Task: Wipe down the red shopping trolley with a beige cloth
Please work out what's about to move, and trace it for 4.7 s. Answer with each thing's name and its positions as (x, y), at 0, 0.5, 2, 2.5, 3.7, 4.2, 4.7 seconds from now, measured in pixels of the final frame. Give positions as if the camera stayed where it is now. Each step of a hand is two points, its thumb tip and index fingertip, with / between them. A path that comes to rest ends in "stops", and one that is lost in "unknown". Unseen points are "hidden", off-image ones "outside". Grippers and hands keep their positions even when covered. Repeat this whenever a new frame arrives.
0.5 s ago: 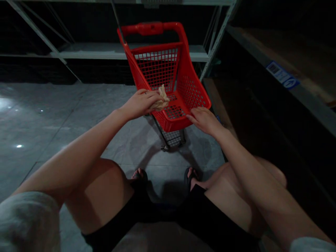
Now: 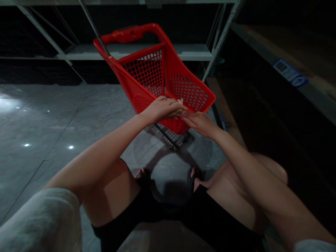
red shopping trolley: (161, 85) (155, 89) (149, 90) (148, 92) (143, 95) stops
beige cloth: (178, 109) (167, 99) (183, 103) (178, 123) (196, 123) (202, 112) (198, 112)
left hand: (176, 112)/(180, 108) (168, 112)/(171, 99) (170, 111)/(169, 99) (161, 104)/(159, 103) (165, 106)/(167, 104) stops
right hand: (183, 119)/(182, 123) (194, 118)/(192, 120) (186, 109)/(183, 99) (181, 124)/(177, 124) (197, 124)/(200, 123) (199, 117)/(202, 115) (194, 115)/(198, 114)

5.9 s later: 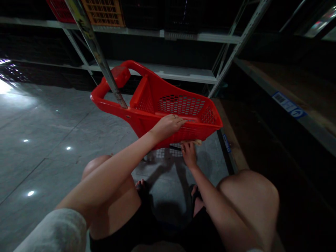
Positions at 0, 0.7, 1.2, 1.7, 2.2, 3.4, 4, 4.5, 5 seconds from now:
red shopping trolley: (160, 112) (161, 111) (161, 110) (164, 113) (164, 113) (170, 116) (169, 112) stops
beige cloth: (193, 143) (188, 136) (198, 121) (184, 143) (184, 133) (176, 147) (184, 132) (182, 126) (173, 140)
left hand: (179, 125)/(185, 122) (178, 121)/(175, 120) (178, 120)/(177, 122) (177, 122)/(178, 122) (168, 118)/(158, 117) (171, 118)/(167, 120) (167, 111)/(163, 116) (169, 113)/(166, 116) (166, 114)/(167, 115)
right hand: (183, 146)/(181, 147) (181, 140)/(180, 139) (191, 128)/(193, 124) (179, 145)/(179, 142) (176, 139)/(173, 138) (168, 146)/(167, 143) (173, 143)/(170, 141) (183, 127)/(181, 123) (168, 146)/(164, 144)

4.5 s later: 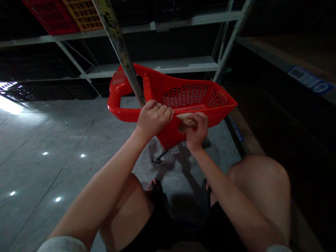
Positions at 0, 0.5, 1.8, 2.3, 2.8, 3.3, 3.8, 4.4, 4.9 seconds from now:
red shopping trolley: (172, 109) (174, 108) (171, 110) (171, 109) (171, 109) (169, 109) (169, 111) (172, 111) (176, 118)
beige cloth: (187, 122) (180, 138) (164, 120) (194, 116) (183, 130) (160, 139) (175, 150) (165, 124) hidden
left hand: (172, 110)/(169, 114) (169, 112)/(170, 113) (145, 108)/(140, 113) (146, 107)/(140, 112) (144, 107)/(137, 113) (146, 106)/(140, 113) (149, 111)/(143, 117) (150, 119)/(145, 128) (190, 126)/(183, 134)
right hand: (188, 124)/(186, 119) (175, 145)/(172, 143) (162, 124)/(156, 120) (195, 120)/(194, 114) (179, 133)/(177, 128) (155, 140)/(156, 135) (168, 153)/(167, 150) (164, 128)/(166, 111) unknown

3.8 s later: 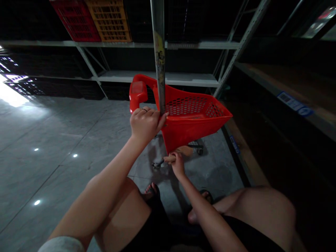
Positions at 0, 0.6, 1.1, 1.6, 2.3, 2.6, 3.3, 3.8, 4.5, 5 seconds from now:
red shopping trolley: (181, 118) (183, 118) (187, 124) (194, 127) (195, 127) (197, 126) (202, 129) (208, 126) (206, 126) (212, 126)
beige cloth: (178, 154) (175, 128) (253, 48) (234, 111) (250, 130) (223, 139) (280, 144) (235, 125) (282, 132) (232, 120)
left hand: (165, 115)/(158, 120) (165, 122)/(158, 130) (199, 130)/(191, 137) (235, 132)/(229, 132) (170, 105)/(166, 112) (177, 109)/(172, 116) (179, 108)/(169, 118) (192, 112)/(179, 122) (188, 111)/(180, 120) (202, 117)/(191, 125)
right hand: (171, 156)/(170, 153) (175, 131)/(177, 117) outside (257, 98)/(242, 95) (245, 156)/(241, 138) (202, 154)/(196, 131) (272, 153)/(259, 133) (211, 133)/(209, 116) (261, 135)/(250, 128) (221, 135)/(214, 122)

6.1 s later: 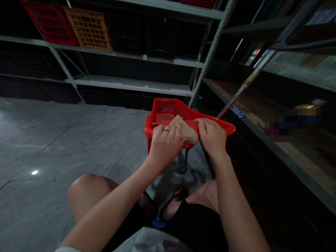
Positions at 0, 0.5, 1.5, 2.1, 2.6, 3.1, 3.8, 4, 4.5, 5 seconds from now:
red shopping trolley: (177, 124) (181, 126) (172, 127) (170, 125) (166, 125) (162, 126) (162, 125) (162, 125) (162, 124) (164, 121)
beige cloth: (182, 130) (161, 136) (164, 128) (195, 141) (168, 131) (157, 155) (158, 137) (159, 145) (165, 140) (162, 124)
left hand: (187, 138)/(181, 124) (156, 112)/(158, 126) (160, 124)/(157, 129) (188, 143)/(193, 138) (172, 135)/(175, 129) (162, 152)/(164, 149) (164, 141)/(163, 143) (167, 152)/(167, 149) (168, 146)/(168, 146) (166, 130)/(167, 125)
right hand: (201, 120)/(194, 121) (207, 121)/(198, 120) (200, 117)/(196, 119) (201, 117)/(196, 120) (177, 126)/(170, 127) (171, 129)/(166, 132) (171, 128)/(167, 130) (171, 129)/(167, 130) (172, 129)/(168, 129) (175, 134)/(172, 132)

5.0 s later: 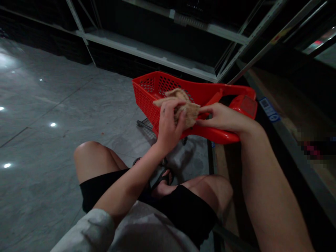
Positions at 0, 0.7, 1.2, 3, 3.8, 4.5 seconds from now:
red shopping trolley: (183, 104) (187, 110) (186, 108) (184, 109) stops
beige cloth: (180, 106) (165, 108) (158, 110) hidden (163, 134) (164, 139)
left hand: (182, 115)/(185, 110) (167, 108)/(163, 107) (161, 109)/(157, 108) unknown
right hand: (192, 123)/(187, 120) (222, 117)/(226, 124) (237, 108)/(236, 114) (226, 110)/(220, 108) (222, 109)/(218, 110) (223, 110)/(215, 111)

